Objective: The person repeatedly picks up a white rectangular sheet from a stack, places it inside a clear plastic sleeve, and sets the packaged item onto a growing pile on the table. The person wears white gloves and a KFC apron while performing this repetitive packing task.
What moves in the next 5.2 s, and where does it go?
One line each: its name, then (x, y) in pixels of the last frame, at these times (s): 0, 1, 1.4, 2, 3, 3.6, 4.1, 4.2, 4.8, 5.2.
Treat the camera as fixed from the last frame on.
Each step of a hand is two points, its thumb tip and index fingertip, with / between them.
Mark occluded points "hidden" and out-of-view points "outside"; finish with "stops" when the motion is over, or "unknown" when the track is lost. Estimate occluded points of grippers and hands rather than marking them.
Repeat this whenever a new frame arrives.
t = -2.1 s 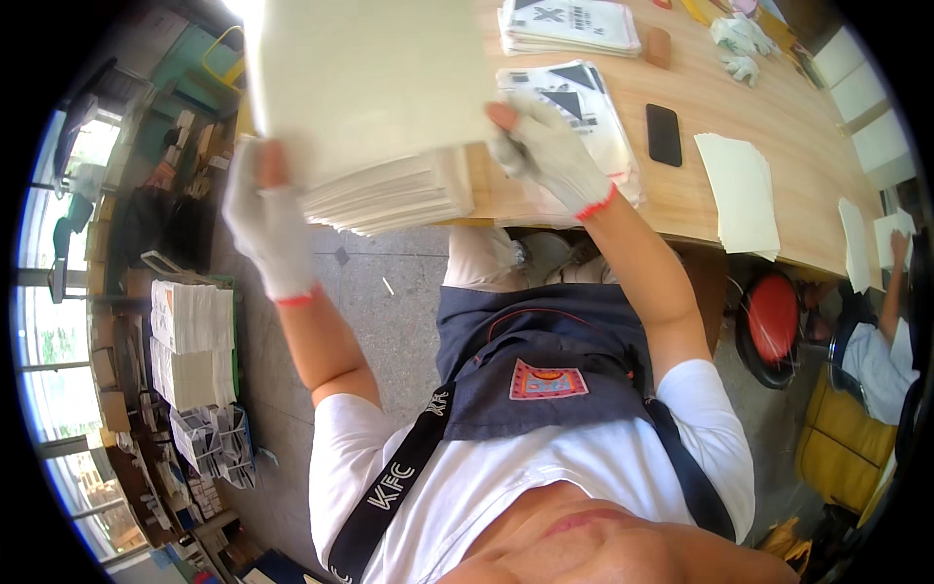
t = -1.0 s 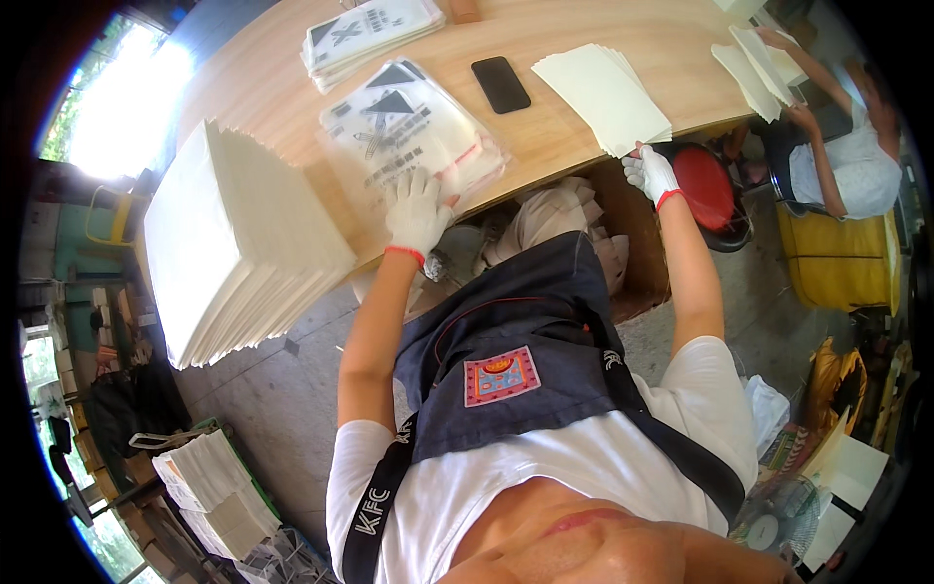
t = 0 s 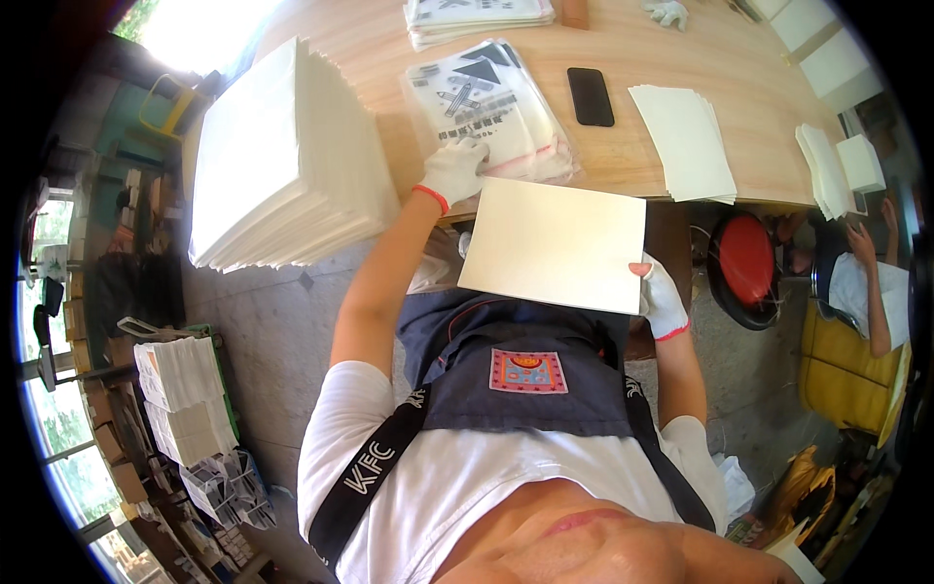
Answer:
white rectangular sheet: (556, 244) (551, 214) (539, 211) (510, 218) (488, 155) (485, 149) (483, 150) (480, 150) (476, 177) (429, 168)
clear printed plastic sleeve: (482, 114) (467, 116) (465, 119) (462, 139) (488, 157) (485, 153) (485, 157) (482, 157) (476, 177) (429, 168)
left hand: (478, 171)/(482, 160) (446, 172)/(451, 163) (453, 187)/(459, 161) (517, 214)/(529, 203) (512, 241)/(517, 233) (458, 234)/(467, 234) (449, 233)/(451, 226) (453, 230)/(456, 223) (438, 232)/(436, 237) (384, 237)/(372, 232)
right hand: (635, 263)/(612, 243) (609, 265)/(602, 250) (586, 263)/(578, 247) (550, 277)/(543, 271) (527, 215)/(520, 209) (473, 237)/(474, 227) (654, 284)/(659, 280) (642, 270)/(647, 268) (552, 208)/(554, 218) (511, 198)/(504, 208)

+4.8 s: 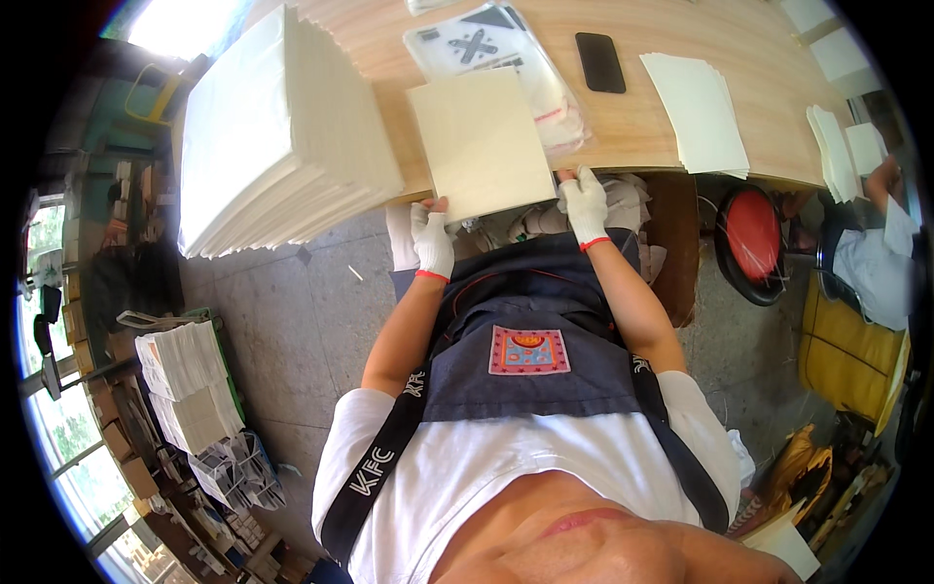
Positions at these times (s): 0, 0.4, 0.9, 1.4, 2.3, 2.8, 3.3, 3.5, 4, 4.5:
white rectangular sheet: (482, 143) (436, 133) (240, 131) (238, 121) stops
clear printed plastic sleeve: (482, 143) (436, 133) (240, 131) (238, 121) stops
white rectangular sheet: (696, 112) (696, 112) (696, 112) (696, 112) (665, 106) (566, 175) (559, 172) (553, 171) (556, 172) (537, 178)
clear printed plastic sleeve: (489, 61) (489, 61) (489, 61) (489, 61) (498, 84) (487, 72) (488, 73) (488, 73) (489, 73) (465, 88)
left hand: (442, 200)/(440, 205) (388, 209)/(375, 203) (189, 241)/(183, 217) (421, 250)/(425, 237) (462, 128)/(469, 116) (456, 123)/(464, 118) (456, 139)/(467, 130) (442, 141)/(442, 136) (453, 134)/(456, 140) (465, 150)/(468, 142)
right hand: (561, 175)/(563, 186) (521, 165)/(514, 176) (332, 91)/(350, 108) (698, 177)/(691, 176) (714, 154)/(702, 145) (628, 210)/(624, 189) (605, 220)/(598, 211) (605, 221)/(598, 211) (614, 214)/(610, 198) (607, 220)/(596, 205)

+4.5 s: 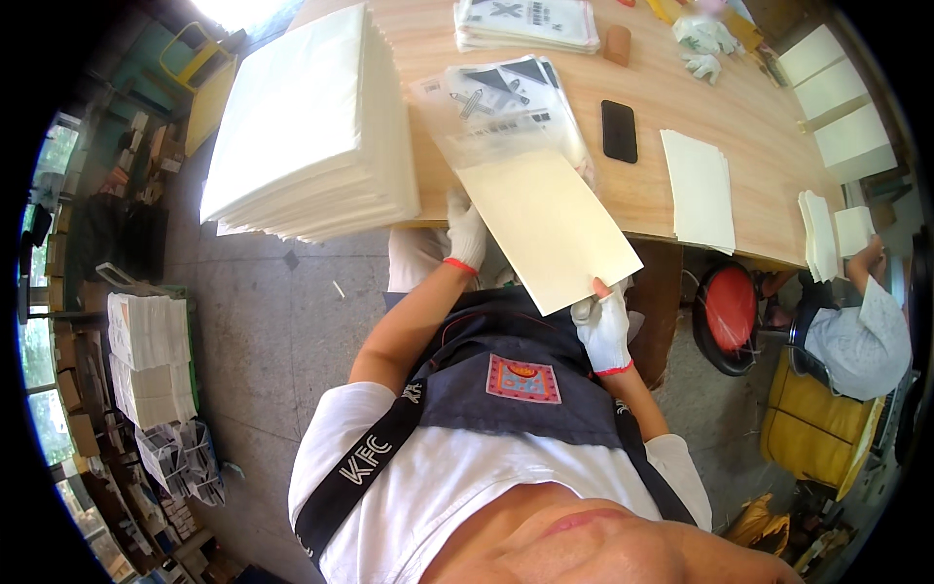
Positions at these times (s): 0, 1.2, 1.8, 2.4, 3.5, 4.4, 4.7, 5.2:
white rectangular sheet: (547, 228) (554, 229) (538, 232) (528, 173) (525, 168) (508, 186) (370, 110) (288, 102)
clear printed plastic sleeve: (493, 131) (480, 134) (461, 145) (527, 176) (525, 176) (508, 186) (370, 110) (288, 102)
left hand: (480, 190)/(483, 184) (455, 200)/(458, 208) (480, 214)/(489, 201) (530, 261)/(539, 255) (458, 243)/(458, 234) (468, 216)/(464, 214) (250, 193)/(245, 169) (207, 237)/(198, 214)
right hand: (601, 277)/(593, 262) (615, 270)/(609, 249) (591, 281)/(580, 268) (568, 236)/(554, 225) (648, 315)/(651, 316) (561, 238)/(553, 242) (487, 135)/(473, 160) (483, 118)/(468, 145)

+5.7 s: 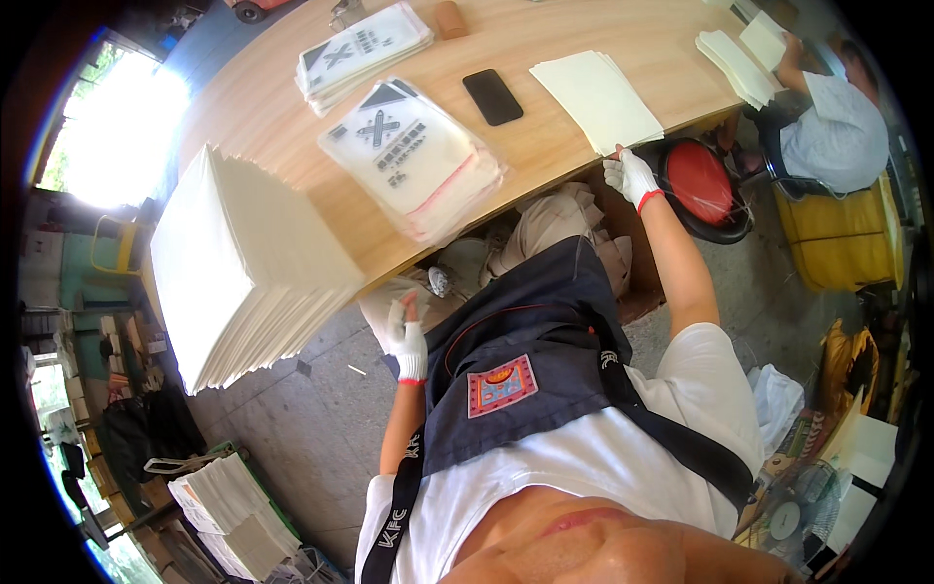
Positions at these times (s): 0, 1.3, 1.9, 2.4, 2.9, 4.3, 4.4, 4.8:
white rectangular sheet: (597, 101) (503, 208) (486, 209) (474, 220) (417, 186) (414, 194) stops
clear printed plastic sleeve: (410, 158) (396, 151) (383, 159) (396, 168) (418, 190) (419, 201) (420, 199) (412, 198)
left hand: (411, 304)/(411, 293) (388, 202)/(387, 196) (395, 224)/(396, 203) (442, 236)/(457, 217) (459, 261)/(465, 256) (412, 285)/(419, 289) (406, 288)/(401, 282) (418, 276)/(416, 275)
right hand: (618, 146)/(610, 157) (573, 211)/(558, 199) (550, 232)/(539, 224) (538, 249)/(527, 240) (481, 235)/(465, 234) (612, 175)/(608, 179) (641, 242)/(647, 237) (496, 230)/(489, 214)

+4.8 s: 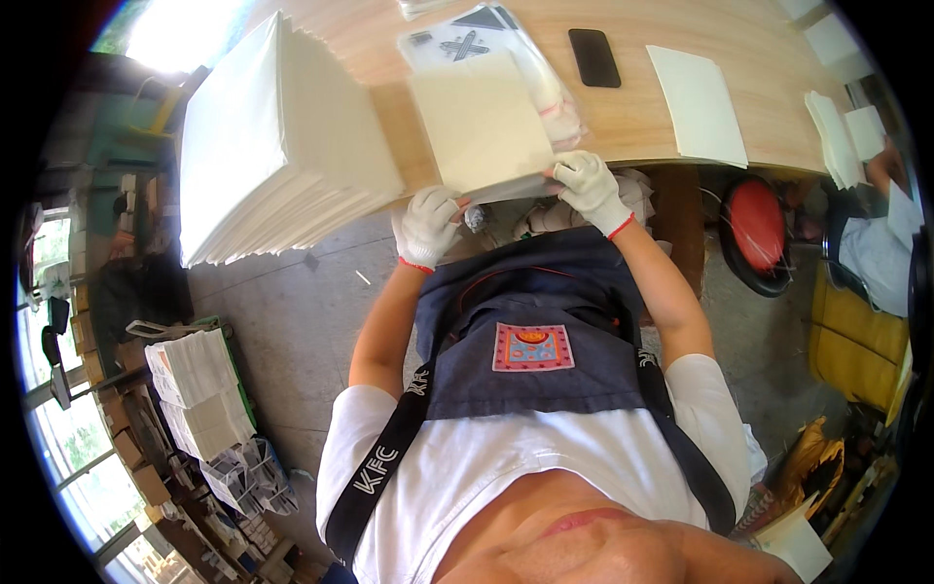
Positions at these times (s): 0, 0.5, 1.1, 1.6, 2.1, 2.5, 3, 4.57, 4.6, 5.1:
white rectangular sheet: (482, 124) (472, 141) (227, 147) (228, 136) stops
clear printed plastic sleeve: (482, 127) (472, 141) (227, 147) (228, 136) stops
white rectangular sheet: (698, 104) (698, 104) (698, 104) (698, 104) (698, 106) (698, 106) (703, 85) (560, 180) (559, 180) (540, 169)
clear printed plastic sleeve: (474, 47) (474, 47) (474, 47) (474, 47) (474, 47) (474, 47) (492, 81) (471, 78) (471, 78) (452, 97)
left hand: (461, 205)/(459, 204) (435, 188)/(429, 186) (187, 249)/(185, 231) (383, 271)/(381, 257) (468, 194)/(476, 185) (483, 170)/(488, 161) (472, 130)/(476, 115) (450, 155)/(467, 136) (452, 153)/(468, 135) (480, 154)/(500, 142)
right hand: (554, 188)/(554, 170) (557, 175)/(548, 188) (278, 132)/(299, 144) (681, 152)/(675, 152) (698, 157)/(684, 158) (697, 151)/(682, 151) (723, 141)/(716, 132) (606, 234)/(596, 224) (602, 233)/(592, 224) (592, 236)/(577, 224)

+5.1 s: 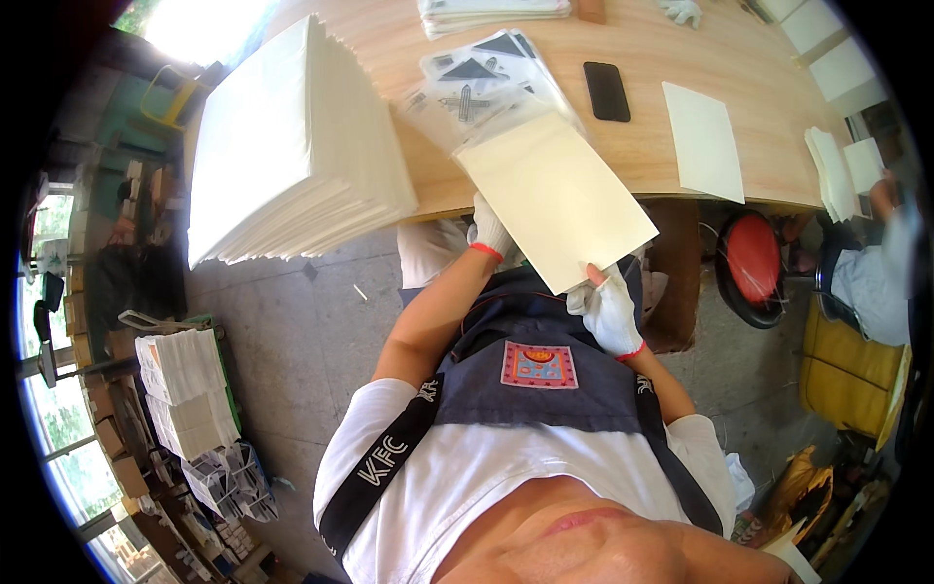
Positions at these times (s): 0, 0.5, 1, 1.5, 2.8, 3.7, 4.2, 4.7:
white rectangular sheet: (555, 197) (509, 179) (481, 148) (493, 166) (489, 152) (490, 156) (495, 141) (221, 111)
clear printed plastic sleeve: (474, 120) (482, 141) (490, 152) (505, 165) (495, 160) (486, 155) (496, 139) (223, 110)
left hand: (491, 178)/(511, 168) (511, 233)/(512, 225) (472, 228)/(477, 229) (472, 225)/(486, 236) (460, 242)/(459, 230) (446, 203)/(443, 203) (455, 178)/(450, 187) (175, 245)/(177, 218)
right hand: (596, 265)/(582, 252) (539, 240)/(534, 232) (504, 223)/(503, 223) (551, 222)/(554, 223) (669, 284)/(675, 283) (560, 184)/(568, 195) (561, 188)/(560, 197) (315, 128)/(347, 147)

